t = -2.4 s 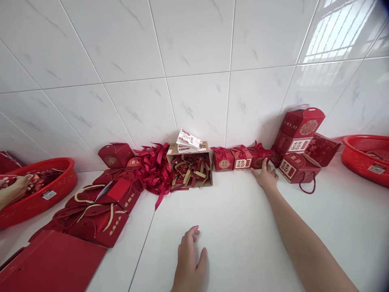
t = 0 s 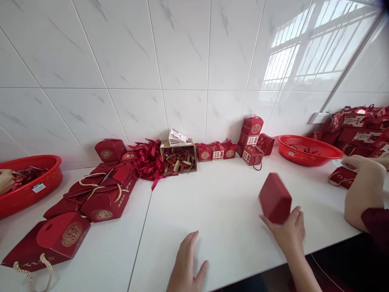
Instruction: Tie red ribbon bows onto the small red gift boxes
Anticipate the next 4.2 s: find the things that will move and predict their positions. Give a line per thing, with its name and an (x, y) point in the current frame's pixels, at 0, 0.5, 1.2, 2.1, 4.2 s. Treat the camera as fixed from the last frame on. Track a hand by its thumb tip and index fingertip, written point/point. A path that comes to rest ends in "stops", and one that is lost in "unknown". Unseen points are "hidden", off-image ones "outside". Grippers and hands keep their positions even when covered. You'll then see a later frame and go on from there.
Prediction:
plain red gift box: (275, 199) (296, 171) (296, 171) (296, 171) hidden
red gift box with gold rope handles: (52, 241) (52, 241) (52, 241) (52, 241) (188, 259)
red satin ribbon: hidden hidden (153, 180) (189, 222) (289, 269)
left hand: (200, 261)/(198, 235) (203, 264)/(204, 242) (160, 190)/(157, 183) outside/(211, 277) (174, 287)/(165, 242)
right hand: (263, 215)/(284, 211) (254, 217)/(271, 212) (255, 218)/(271, 213) (212, 281)/(191, 271) (268, 245)/(262, 259)

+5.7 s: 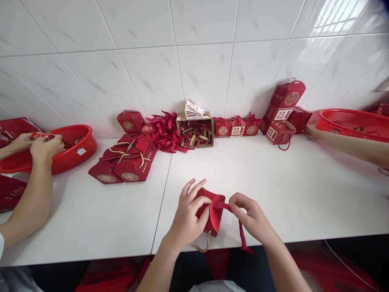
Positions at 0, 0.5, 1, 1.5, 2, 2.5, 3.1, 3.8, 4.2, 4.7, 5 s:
red gift box with gold rope handles: (210, 212) (209, 215) (205, 213) (201, 217) (203, 221) (203, 222) (203, 221) (204, 221) (206, 218) stops
red satin ribbon: (234, 213) (224, 224) (211, 218) (201, 212) (212, 227) (213, 229) (214, 229) (216, 231) (185, 204) (206, 210) (212, 213)
left hand: (205, 206)/(212, 206) (202, 196)/(208, 193) (184, 203)/(183, 200) (179, 203)/(176, 197) (182, 211)/(177, 202) (183, 214)/(180, 204) (186, 211)/(190, 201) (188, 214)/(190, 204) (132, 211)/(131, 201) (184, 199)/(185, 198) (196, 207)/(193, 212)
right hand: (230, 202)/(234, 213) (215, 200)/(209, 200) unknown

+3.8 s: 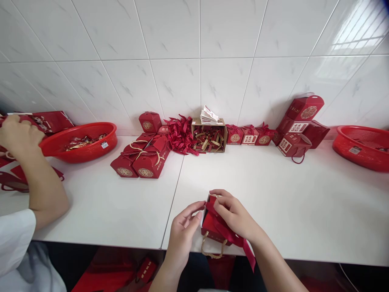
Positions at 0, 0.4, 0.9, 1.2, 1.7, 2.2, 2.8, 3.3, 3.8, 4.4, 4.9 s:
red gift box with gold rope handles: (217, 221) (219, 218) (219, 218) (220, 218) (225, 218) stops
red satin ribbon: (230, 230) (200, 202) (219, 211) (224, 214) (227, 214) (229, 215) (229, 215) (216, 206) (225, 207) (239, 206) (240, 208)
left hand: (203, 212)/(204, 203) (153, 202)/(152, 192) (199, 197)/(198, 197) (209, 206)/(205, 211) (203, 216)/(203, 220) (198, 220)/(201, 223) (205, 236)/(208, 241) (203, 222)/(196, 202) (183, 193)/(181, 190) (206, 164)/(213, 158) (207, 164)/(215, 162)
right hand: (213, 204)/(215, 219) (239, 201)/(232, 200) (234, 215)/(236, 224) (232, 213)/(237, 224) (240, 210)/(249, 221) (247, 208)/(255, 219) (254, 218)/(257, 230) (242, 217)/(234, 219) (271, 195)/(263, 199) (253, 168)/(244, 169) (258, 168)/(252, 166)

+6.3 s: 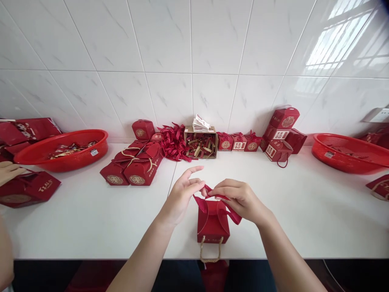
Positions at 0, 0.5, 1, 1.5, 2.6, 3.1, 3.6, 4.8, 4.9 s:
red satin ribbon: (210, 195) (216, 193) (214, 213) (213, 214) (213, 213) (213, 214) (212, 214) (210, 209) (213, 208)
left hand: (204, 180)/(204, 167) (191, 195)/(194, 179) (180, 211)/(182, 206) (206, 212)/(202, 208) (206, 212)/(219, 208) (209, 216)/(215, 217) (204, 213)/(201, 214) (199, 197)/(194, 209) (202, 198)/(197, 210)
right hand: (220, 195)/(206, 197) (248, 194)/(241, 192) (263, 211)/(264, 205) (223, 212)/(230, 211) (212, 215)/(214, 222) (218, 217)/(221, 218) (226, 218)/(229, 219) (226, 226)/(229, 221) (223, 239)/(228, 208)

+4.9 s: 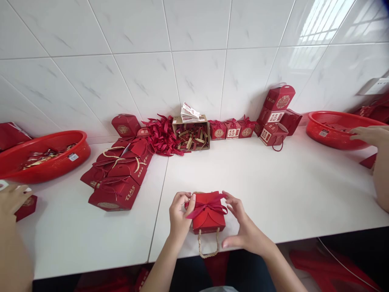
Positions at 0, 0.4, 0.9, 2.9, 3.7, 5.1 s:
red gift box with gold rope handles: (208, 213) (228, 178) (224, 138) (219, 137) stops
red satin ribbon: (207, 206) (229, 171) (225, 133) (217, 129) stops
red gift box with red cord handles: (113, 195) (113, 195) (113, 195) (116, 198) (192, 190) (194, 192)
left hand: (194, 197)/(190, 210) (186, 209)/(179, 194) (178, 221)/(170, 204) (135, 202)/(104, 192) (190, 213)/(177, 178) (166, 228)/(174, 209)
right hand: (219, 237)/(223, 203) (228, 189)/(242, 166) (217, 146)/(236, 138) (216, 163)/(218, 158) (219, 165)/(218, 161) (223, 213)/(217, 197)

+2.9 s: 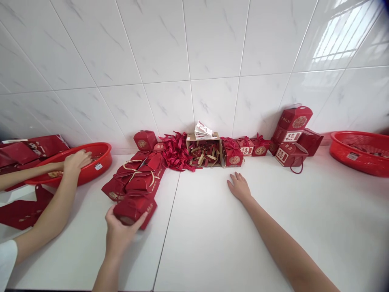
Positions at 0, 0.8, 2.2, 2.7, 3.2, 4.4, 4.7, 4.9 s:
red gift box with red cord handles: (135, 211) (206, 211) (207, 213) (207, 213) (207, 213) (220, 242) stops
red satin ribbon: hidden hidden (180, 216) (201, 264) (216, 286) (252, 267) (252, 291) outside
left hand: (150, 216)/(124, 203) (202, 235)/(190, 195) (179, 251)/(187, 229) unknown
right hand: (229, 180)/(231, 175) (232, 183)/(231, 179) (239, 242)/(233, 224) outside/(209, 289) (224, 267)/(233, 289) (235, 231)/(238, 248) (231, 234)/(233, 251) (230, 235)/(234, 252)

